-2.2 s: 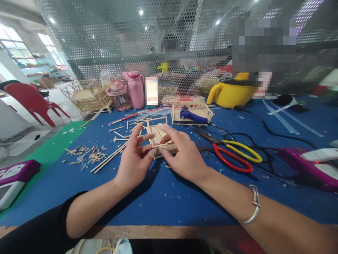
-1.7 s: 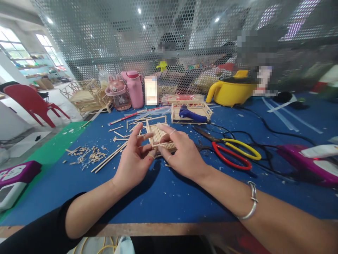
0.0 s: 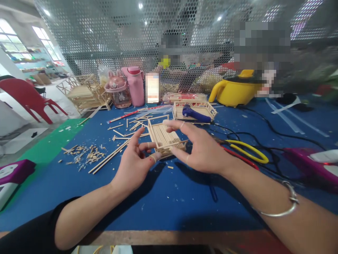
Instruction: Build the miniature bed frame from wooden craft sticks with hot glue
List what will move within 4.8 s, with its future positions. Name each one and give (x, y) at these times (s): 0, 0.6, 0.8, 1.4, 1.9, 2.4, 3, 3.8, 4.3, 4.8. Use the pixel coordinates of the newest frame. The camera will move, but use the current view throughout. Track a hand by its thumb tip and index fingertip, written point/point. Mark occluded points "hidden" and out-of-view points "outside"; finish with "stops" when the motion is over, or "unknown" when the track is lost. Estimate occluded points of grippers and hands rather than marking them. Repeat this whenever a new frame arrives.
short wooden stick piece: (170, 167) (170, 167) (170, 167) (170, 167) (167, 164) (162, 153) (163, 153) hidden hidden hidden
left hand: (162, 153)/(145, 128) (162, 154)/(148, 129) (162, 156)/(152, 131) (161, 153)/(151, 130) (161, 153)/(151, 130) (163, 153)/(152, 131) (164, 150)/(152, 132) (164, 152)/(152, 132) (165, 152)/(153, 132) (163, 155)/(150, 130)
right hand: (178, 147)/(163, 124) (179, 145)/(172, 126) (184, 163)/(181, 168) (184, 169)/(182, 175) (172, 162)/(173, 167) (165, 151)/(168, 157) (165, 151)/(167, 154) (167, 150)/(163, 134) (167, 150)/(162, 135) (166, 150)/(161, 138)

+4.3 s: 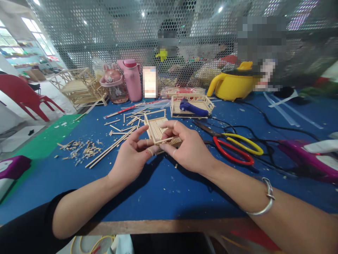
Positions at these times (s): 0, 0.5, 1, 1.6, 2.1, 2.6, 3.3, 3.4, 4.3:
blue hot glue gun: (193, 109) (193, 109) (193, 109) (193, 109) (193, 109) (193, 109) (193, 109) (189, 105) (205, 140)
left hand: (162, 145)/(149, 126) (159, 148)/(146, 124) (150, 143)/(141, 112) (161, 150)/(143, 124) (163, 147)/(146, 124) (161, 146)/(146, 125) stops
right hand: (164, 143)/(159, 128) (163, 143)/(157, 131) (163, 143)/(159, 127) (163, 143)/(159, 127) (164, 144)/(159, 126) (170, 145)/(161, 126) (196, 115)/(191, 103) (192, 117)/(190, 107) (205, 147)/(196, 147)

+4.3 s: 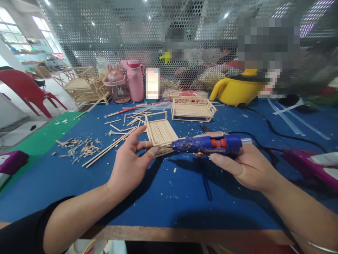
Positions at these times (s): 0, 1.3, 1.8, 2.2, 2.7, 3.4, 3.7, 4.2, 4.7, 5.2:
blue hot glue gun: (207, 145) (210, 143) (201, 145) (211, 145) (205, 145) (196, 151) (196, 153) (211, 147) (208, 106) (193, 107)
right hand: (206, 152)/(197, 151) (208, 151)/(201, 144) (201, 155)/(193, 149) (211, 154)/(203, 149) (204, 153)/(195, 141) (194, 160)/(187, 143) (194, 161)/(187, 144) (203, 153)/(199, 135) (210, 112)/(207, 101) (194, 112)/(195, 103)

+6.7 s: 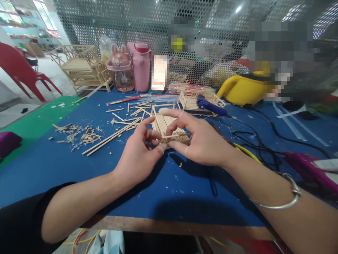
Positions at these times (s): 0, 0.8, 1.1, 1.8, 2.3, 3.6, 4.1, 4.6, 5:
right hand: (173, 140)/(159, 117) (172, 141)/(164, 116) (170, 141)/(165, 115) (170, 138)/(165, 116) (171, 138)/(166, 118) (182, 137)/(198, 86) (173, 138)/(178, 91) stops

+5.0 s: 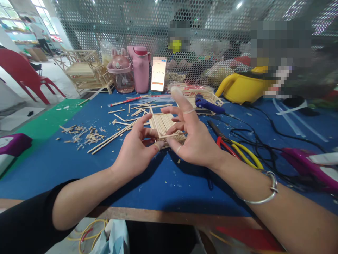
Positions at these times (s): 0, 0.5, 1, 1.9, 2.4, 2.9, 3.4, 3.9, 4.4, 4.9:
miniature wooden stick bed frame: (166, 126) (165, 127) (165, 127) (169, 128) (168, 128) (169, 128) (169, 128) (170, 128) (170, 129) (171, 131)
left hand: (164, 144)/(153, 115) (163, 142)/(154, 116) (161, 145)/(163, 131) (164, 144)/(163, 139) (161, 143)/(170, 119) (159, 143)/(172, 117) (163, 142)/(162, 111) (165, 143)/(158, 108) (161, 144)/(160, 112) (163, 147)/(162, 116)
right hand: (170, 137)/(172, 90) (171, 135)/(170, 91) (168, 139)/(170, 91) (168, 139)/(170, 92) (170, 138)/(171, 91) (171, 138)/(171, 91) (171, 137)/(171, 91) (175, 141)/(173, 94) (201, 113)/(199, 89) (177, 146)/(162, 126)

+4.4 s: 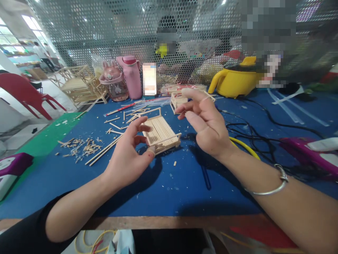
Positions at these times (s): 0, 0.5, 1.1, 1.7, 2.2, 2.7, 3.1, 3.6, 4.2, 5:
left hand: (153, 149)/(149, 118) (155, 151)/(151, 121) (158, 150)/(151, 122) (159, 150)/(148, 121) (158, 150)/(148, 121) (156, 150)/(142, 114) (158, 150)/(143, 116) (158, 151)/(142, 117) (125, 131)/(128, 124) (152, 155)/(154, 131)
right hand: (187, 114)/(181, 93) (169, 149)/(150, 131) (163, 147)/(151, 124) (162, 147)/(153, 121) (163, 145)/(152, 124) (163, 145)/(152, 123) (161, 145)/(152, 126) (166, 145)/(152, 126) (163, 146)/(155, 125) (168, 141)/(158, 120)

